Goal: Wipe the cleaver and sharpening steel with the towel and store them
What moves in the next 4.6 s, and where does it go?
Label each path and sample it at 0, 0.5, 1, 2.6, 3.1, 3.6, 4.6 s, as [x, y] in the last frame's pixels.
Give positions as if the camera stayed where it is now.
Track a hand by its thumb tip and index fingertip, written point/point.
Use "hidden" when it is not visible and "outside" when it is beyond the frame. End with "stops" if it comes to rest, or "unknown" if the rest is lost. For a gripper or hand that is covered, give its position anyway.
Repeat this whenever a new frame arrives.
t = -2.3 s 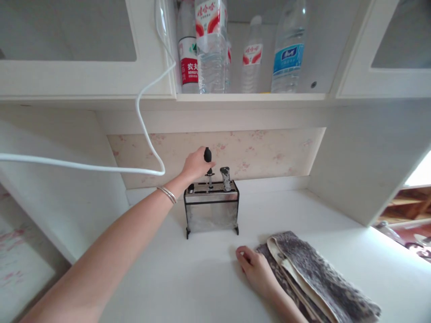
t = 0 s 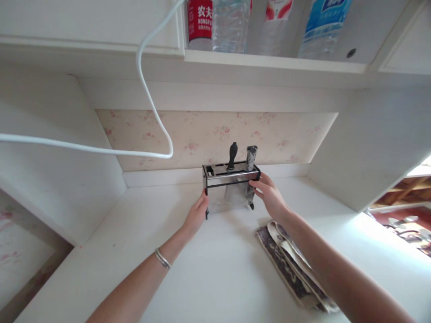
black-handled sharpening steel: [232, 157] [275, 144] hidden [276, 152] stops
cleaver with worn handle: [251, 159] [291, 146] hidden [290, 155] stops
steel knife holder with black frame: [230, 188] [270, 172] hidden [266, 181] stops
right hand: [252, 181]/[250, 174] [293, 172]/[289, 160] unknown

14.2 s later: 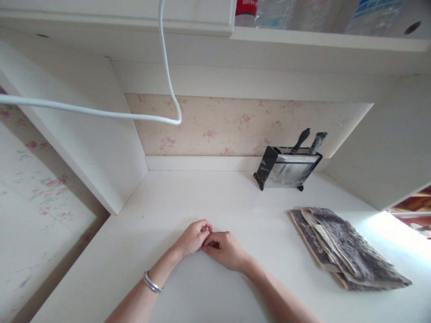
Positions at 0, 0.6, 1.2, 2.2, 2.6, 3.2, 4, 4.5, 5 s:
black-handled sharpening steel: [302, 140] [302, 140] [302, 140] [302, 140] [302, 140] [294, 139] [243, 147] [239, 147] [240, 133]
cleaver with worn handle: [317, 143] [317, 143] [317, 143] [317, 143] [317, 143] [310, 143] [261, 152] [256, 154] [256, 154]
steel knife holder with black frame: [288, 169] [288, 169] [288, 169] [288, 169] [288, 169] [284, 168] [239, 179] [234, 184] [234, 181]
left hand: [209, 232]/[213, 234] [210, 232]/[213, 234] [209, 232]/[213, 234] [213, 230]/[214, 231] [245, 197]/[246, 191] [267, 177]/[268, 163] [220, 181]/[215, 166] [241, 158]/[235, 153] [245, 124]/[242, 122]
right hand: [207, 248]/[204, 251] [207, 248]/[203, 251] [207, 248]/[204, 251] [236, 223]/[232, 224] unknown

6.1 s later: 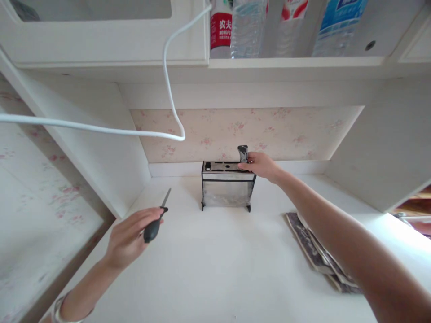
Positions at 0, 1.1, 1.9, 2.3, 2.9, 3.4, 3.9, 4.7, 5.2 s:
black-handled sharpening steel: [162, 211] [140, 257] [128, 260] stops
cleaver with worn handle: [243, 156] [169, 222] [154, 250] [157, 249] stops
steel knife holder with black frame: [228, 186] [228, 186] [228, 186] [228, 186] [228, 186] [210, 178] [183, 170] [179, 169] [179, 169]
folded gray patterned towel: [320, 254] [320, 254] [320, 254] [320, 254] [320, 254] [320, 254] [320, 254] [320, 254] [327, 249]
left hand: [157, 226]/[161, 216] [114, 287]/[139, 275] [97, 293]/[123, 279] [104, 280]/[122, 272] [186, 202]/[189, 191] [187, 175]/[191, 171] [162, 168]/[163, 165] [147, 178]/[150, 178] [127, 215]/[130, 215]
right hand: [239, 165]/[244, 165] [185, 240]/[168, 237] [152, 278]/[150, 276] [155, 285]/[152, 277] [250, 188]/[257, 178] [226, 175]/[227, 170] [195, 173]/[197, 162] [209, 190]/[205, 176] [295, 240]/[299, 227]

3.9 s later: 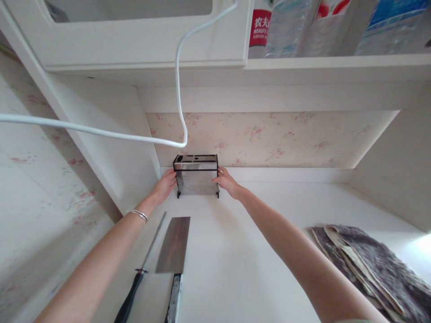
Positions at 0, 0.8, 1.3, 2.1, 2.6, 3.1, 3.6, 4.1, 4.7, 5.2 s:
folded gray patterned towel: [374, 271] [374, 271] [376, 278] [213, 262] [216, 260] stops
left hand: [178, 173]/[177, 170] [162, 184]/[164, 183] [141, 222]/[143, 222] stops
right hand: [213, 179]/[214, 167] [229, 199]/[223, 184] [328, 262]/[331, 246] [228, 243]/[225, 237] [260, 243]/[258, 245] stops

